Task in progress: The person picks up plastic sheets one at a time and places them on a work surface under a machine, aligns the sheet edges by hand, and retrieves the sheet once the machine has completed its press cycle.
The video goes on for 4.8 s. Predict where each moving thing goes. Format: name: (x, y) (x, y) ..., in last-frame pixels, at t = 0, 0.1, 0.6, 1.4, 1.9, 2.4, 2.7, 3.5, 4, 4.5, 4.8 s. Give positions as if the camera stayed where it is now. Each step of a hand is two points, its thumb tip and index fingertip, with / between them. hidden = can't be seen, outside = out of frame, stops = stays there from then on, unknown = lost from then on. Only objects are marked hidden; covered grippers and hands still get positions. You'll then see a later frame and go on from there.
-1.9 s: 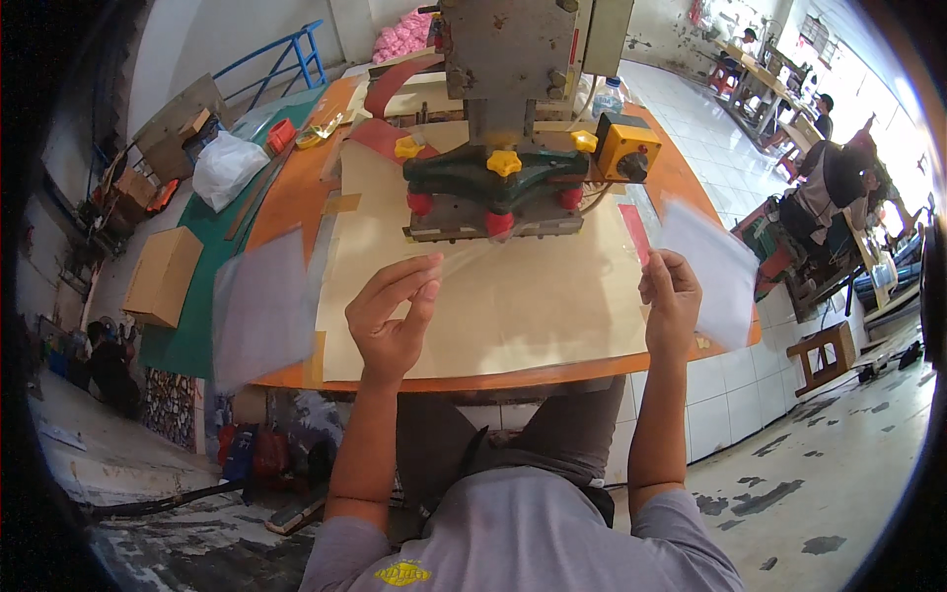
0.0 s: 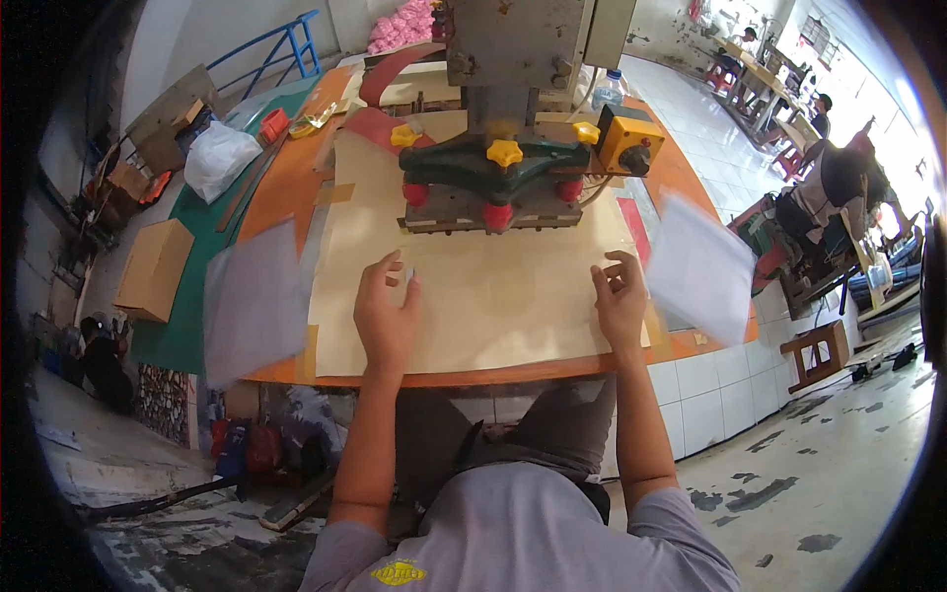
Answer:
left hand: (417, 275)/(404, 261) (445, 317)/(434, 293) (487, 351)/(474, 314) (478, 330)/(462, 293) (478, 330)/(461, 292) unknown
right hand: (598, 264)/(605, 257) (593, 270)/(600, 263) (615, 295)/(618, 288) (622, 295)/(620, 293) (617, 298)/(617, 295) (618, 298)/(618, 296) (617, 298)/(617, 296) (620, 327)/(614, 329) stops

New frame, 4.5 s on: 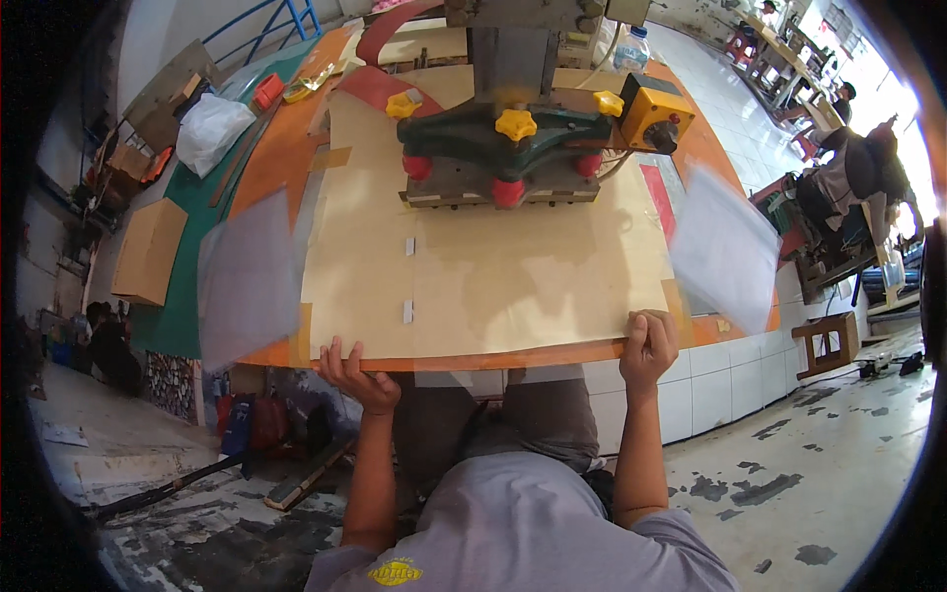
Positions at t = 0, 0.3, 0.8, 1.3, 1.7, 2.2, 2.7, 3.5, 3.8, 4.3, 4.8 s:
clear plastic sheet: (509, 287) (509, 287) (509, 287) (514, 286) (513, 287) (512, 288) (508, 287) (512, 289) (512, 291) (516, 288) (518, 270)
left hand: (378, 367)/(356, 340) (379, 370)/(356, 341) (367, 225)/(365, 226) (413, 210)/(405, 200) (414, 210)/(409, 201) (417, 211)/(411, 200) (405, 226)/(408, 212) (493, 251)/(478, 213) (491, 254)/(478, 212) (493, 263)/(475, 225) (489, 246)/(474, 206)
right hand: (641, 312)/(634, 314) (640, 307)/(638, 309) (597, 212)/(605, 194) (589, 209)/(590, 185) (588, 211)/(587, 188) (589, 209)/(592, 185) (596, 211)/(589, 198) (542, 248)/(542, 209) (540, 254)/(545, 212) (542, 259)/(552, 215) (539, 243)/(551, 202)

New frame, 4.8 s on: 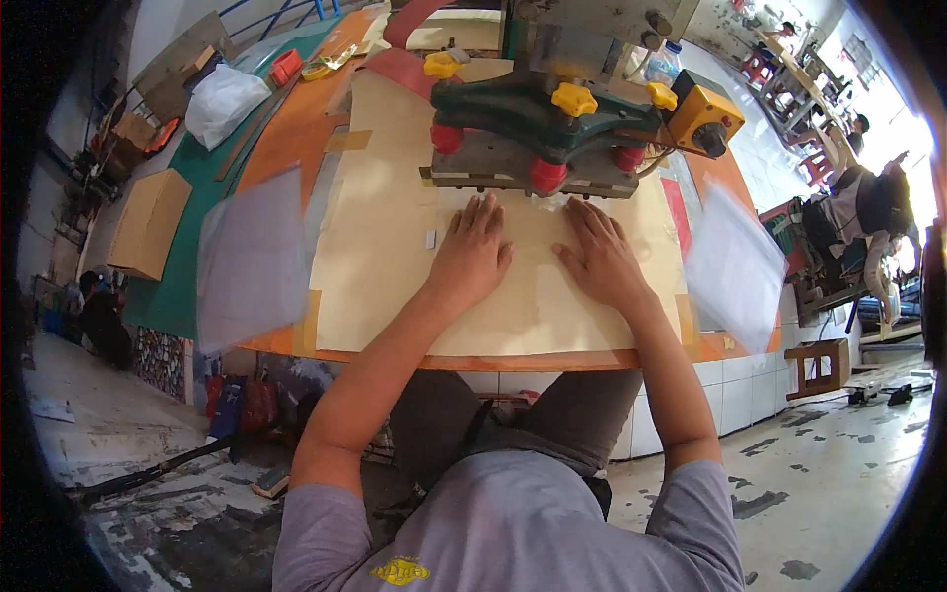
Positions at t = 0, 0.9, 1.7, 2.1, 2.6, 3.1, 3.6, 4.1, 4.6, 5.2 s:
left hand: (508, 243)/(495, 201) (506, 240)/(495, 201) (377, 354)/(363, 323) (382, 360)/(357, 328) (381, 359)/(356, 330) unknown
right hand: (559, 244)/(574, 204) (558, 241)/(574, 201) (637, 311)/(639, 287) (644, 357)/(651, 322) (640, 362)/(647, 328) (638, 364)/(647, 331) (637, 364)/(646, 331) (640, 364)/(649, 332) (562, 367)/(576, 323) (595, 330)/(581, 302)

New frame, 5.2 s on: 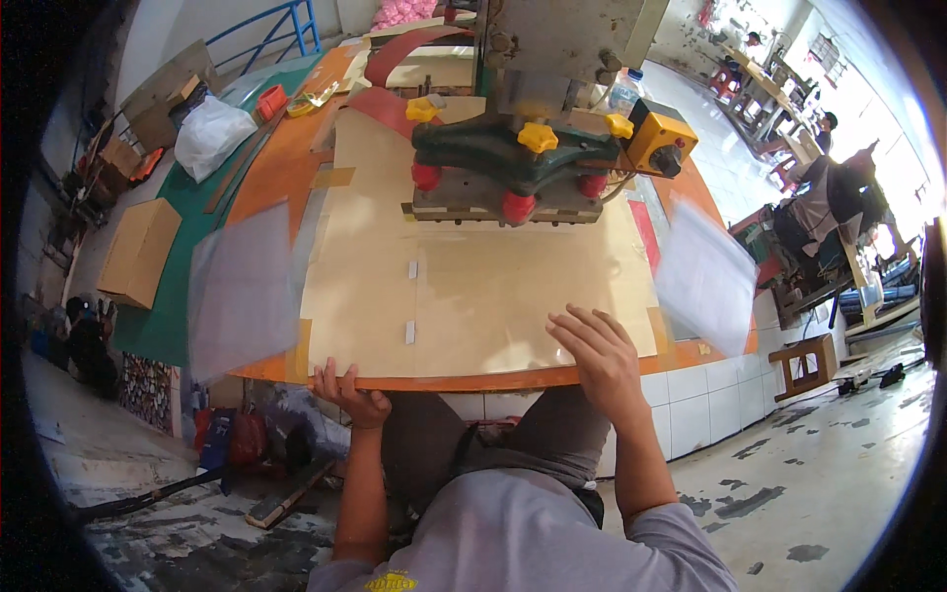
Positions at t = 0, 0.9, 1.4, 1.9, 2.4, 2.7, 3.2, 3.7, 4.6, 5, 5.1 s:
clear plastic sheet: (511, 299) (773, 219) (706, 272) (706, 275) (696, 279) stops
left hand: (374, 389)/(350, 364) (369, 386)/(347, 363) (368, 387)/(344, 363) (348, 388)/(326, 361) (297, 351)/(291, 331) stops
right hand: (570, 347)/(555, 321) (833, 249)/(833, 233) (724, 343)/(718, 324) (722, 345)/(719, 326) (716, 248)/(721, 233) (710, 245)/(713, 239) (709, 242)/(712, 244) (703, 230)/(706, 231) (709, 208)/(714, 224) (712, 234)/(718, 223) (701, 256)/(709, 241)

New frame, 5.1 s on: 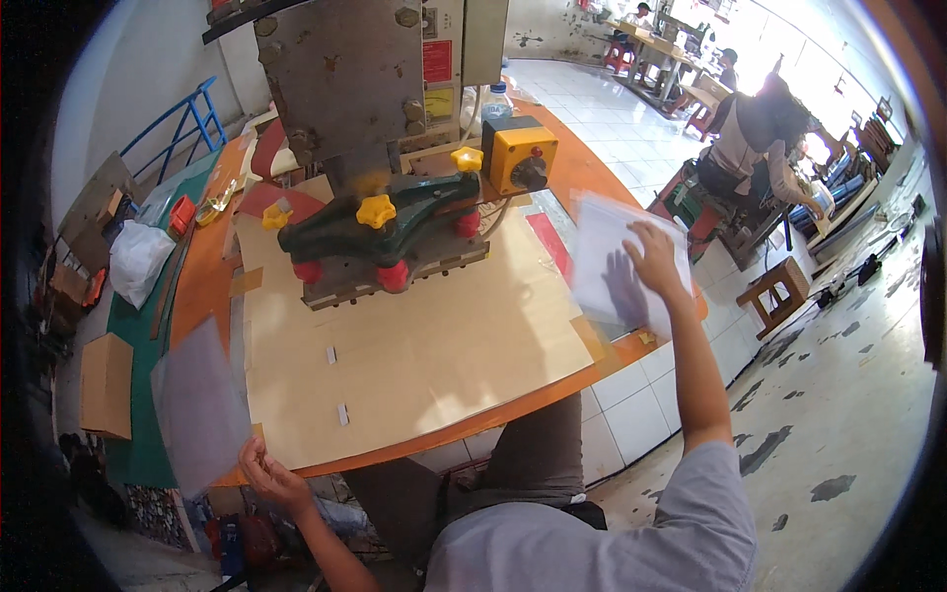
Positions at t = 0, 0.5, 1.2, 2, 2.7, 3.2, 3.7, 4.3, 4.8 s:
left hand: (263, 454)/(257, 438) (260, 444)/(256, 431) (262, 448)/(260, 434) (263, 449)/(261, 433) (263, 451)/(261, 433) (263, 450)/(260, 434) (261, 449)/(258, 433) (221, 441)/(204, 428) (221, 440)/(213, 427)
right hand: (623, 243)/(628, 224) (635, 234)/(634, 217) (627, 219)/(640, 214) (624, 208)/(633, 209) (620, 230)/(637, 228) (625, 210)/(634, 218) (636, 199)/(640, 191) (625, 315)/(634, 295) (591, 346)/(596, 317)

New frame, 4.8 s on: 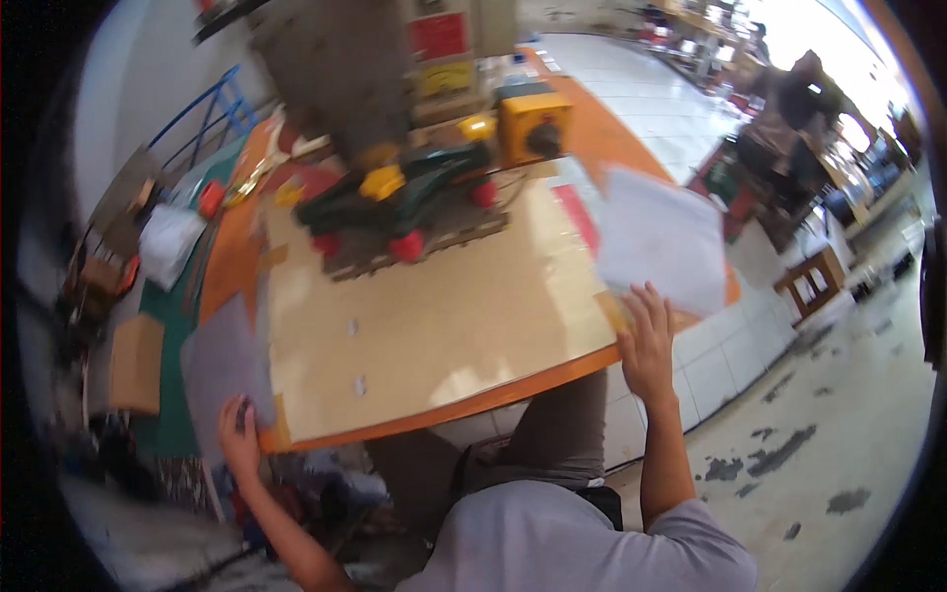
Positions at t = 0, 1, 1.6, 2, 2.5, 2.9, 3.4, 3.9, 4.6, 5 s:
clear plastic sheet: (228, 370) (229, 371) (220, 374) (454, 419) (447, 357) (442, 348) stops
left hand: (249, 404)/(242, 392) (252, 400)/(250, 402) (226, 382)/(225, 369) (486, 466)/(476, 424) (454, 394)/(428, 353) (449, 378)/(420, 340) (400, 379)/(378, 341) (387, 384)/(379, 349) unknown
right hand: (621, 325)/(629, 294) (562, 385)/(563, 350) (548, 408)/(538, 380) (528, 392)/(519, 377) (592, 340)/(593, 322) (580, 341)/(576, 324) (556, 324)/(553, 298) (544, 336)/(538, 306) stops

